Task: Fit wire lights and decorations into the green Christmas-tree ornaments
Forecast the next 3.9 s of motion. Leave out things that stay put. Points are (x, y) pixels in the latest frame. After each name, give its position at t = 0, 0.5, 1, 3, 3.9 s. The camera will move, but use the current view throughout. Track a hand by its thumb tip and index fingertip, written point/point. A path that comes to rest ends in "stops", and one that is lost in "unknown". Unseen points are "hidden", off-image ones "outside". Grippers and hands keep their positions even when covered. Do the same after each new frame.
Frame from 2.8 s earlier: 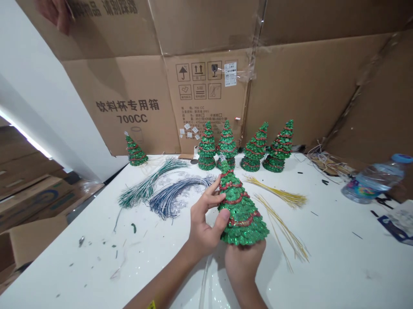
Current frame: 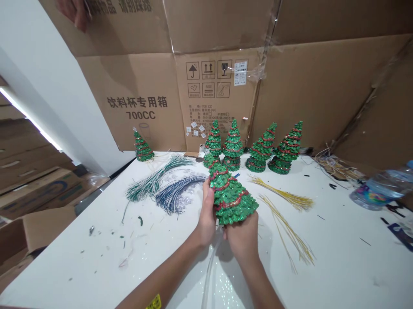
green Christmas-tree ornament with red garland and star: (229, 197) (231, 199) (230, 200) (235, 207) (231, 200)
right hand: (225, 217)/(221, 216) (223, 220)/(220, 225) (224, 223)/(218, 227) (220, 220)/(222, 212) (219, 221)/(221, 211)

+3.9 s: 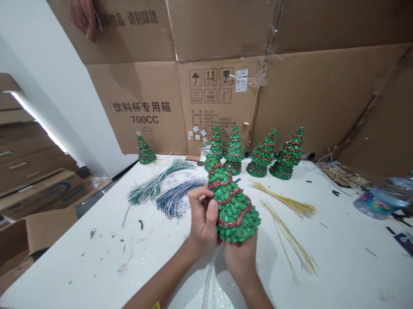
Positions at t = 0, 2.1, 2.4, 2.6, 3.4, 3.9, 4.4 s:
green Christmas-tree ornament with red garland and star: (231, 206) (206, 185) (220, 190) (222, 193) (224, 195) (225, 197) (227, 197)
white hot glue gun with orange trigger: hidden hidden (286, 248) (282, 249) (267, 245) (272, 248) (273, 244)
left hand: (211, 202)/(210, 197) (213, 189)/(192, 174) (227, 204)/(209, 178) (229, 207)/(213, 180) (230, 209)/(219, 185) (231, 210)/(219, 187) (230, 211)/(222, 188)

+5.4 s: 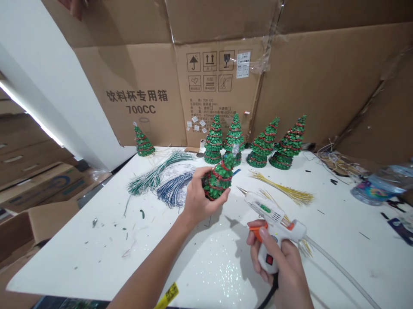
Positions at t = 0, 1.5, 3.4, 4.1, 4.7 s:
green Christmas-tree ornament with red garland and star: (220, 178) (198, 177) (216, 188) (271, 164) (268, 167)
white hot glue gun with orange trigger: (276, 228) (236, 231) stops
single yellow wire light: hidden hidden (244, 184) (324, 100) (324, 98)
left hand: (226, 190)/(212, 169) (190, 166)/(196, 163) (202, 168)/(212, 168) (267, 203)/(241, 157) (259, 199)/(238, 159)
right hand: (259, 226)/(251, 225) (249, 217)/(250, 221) (218, 153)/(235, 159) (286, 115)/(306, 125) (296, 109)/(308, 123)

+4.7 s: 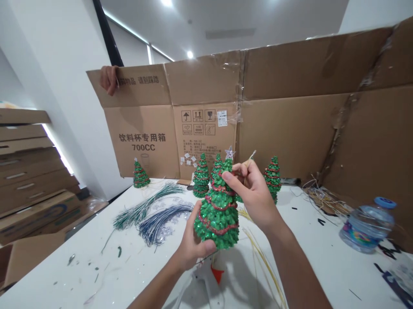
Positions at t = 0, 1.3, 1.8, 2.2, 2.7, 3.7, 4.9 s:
green Christmas-tree ornament with red garland and star: (219, 212) (201, 210) (201, 210) (203, 209) (205, 213) (190, 203) (185, 204)
single yellow wire light: (247, 163) (237, 175) (231, 178) (233, 179) (233, 181) (247, 184) (255, 181)
left hand: (212, 243)/(208, 200) (175, 219)/(213, 226) (177, 222)/(213, 223) (199, 238)/(214, 226) (214, 240)/(201, 214) (200, 224)/(190, 211) (171, 208)/(199, 216)
right hand: (226, 171)/(245, 178) (219, 174)/(234, 182) (213, 179)/(221, 188) (216, 180)/(219, 184) (223, 182)/(225, 191) (243, 162)/(237, 184) (232, 176)/(229, 179)

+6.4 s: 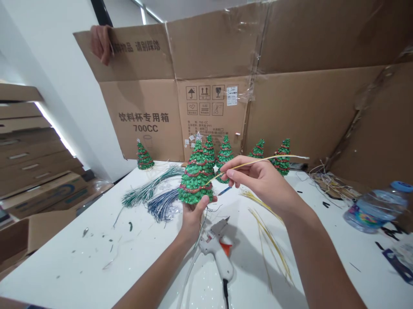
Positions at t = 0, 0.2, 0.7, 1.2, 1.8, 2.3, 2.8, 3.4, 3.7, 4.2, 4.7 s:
single yellow wire light: (256, 161) (253, 164) (250, 168) (249, 169) (248, 169) (249, 169) (248, 171) (249, 176) (254, 185) (258, 188) (259, 187)
left hand: (207, 195)/(200, 184) (210, 195)/(200, 184) (212, 197)/(191, 187) (214, 199)/(191, 187) (216, 201)/(192, 190) (216, 201)/(192, 190) (216, 200)/(192, 188) (216, 201)/(192, 190) (215, 202)/(191, 188) (217, 202)/(193, 189) (218, 203)/(194, 190)
right hand: (225, 171)/(222, 173) (223, 171)/(219, 173) (219, 177)/(213, 178) (219, 178)/(213, 181) (220, 175)/(213, 179) (222, 174)/(215, 178) (223, 175)/(217, 181) (221, 176)/(213, 182) (218, 182)/(210, 188) (217, 189)/(209, 195) (218, 190)/(211, 198)

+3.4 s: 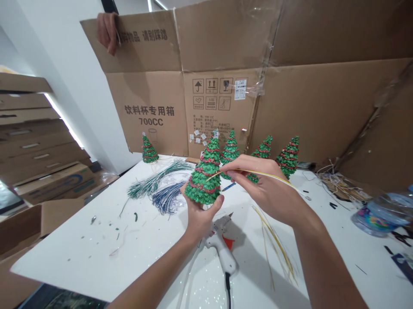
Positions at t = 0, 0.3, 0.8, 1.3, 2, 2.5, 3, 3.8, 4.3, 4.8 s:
green Christmas-tree ornament with red garland and star: (205, 176) (206, 176) (207, 177) (207, 177) (209, 179) (205, 177) (209, 179) (213, 178) stops
single yellow wire light: (258, 173) (263, 181) (267, 184) (268, 184) (259, 182) (255, 173) (245, 166) (202, 193) (202, 191) (223, 198)
right hand: (229, 171)/(220, 177) (225, 177)/(217, 183) (224, 184)/(216, 190) (225, 185)/(218, 192) (222, 184)/(217, 193) (219, 180)/(216, 185) (217, 182)/(212, 187) (213, 188)/(212, 195) (212, 185)/(216, 192) (219, 185)/(218, 182)

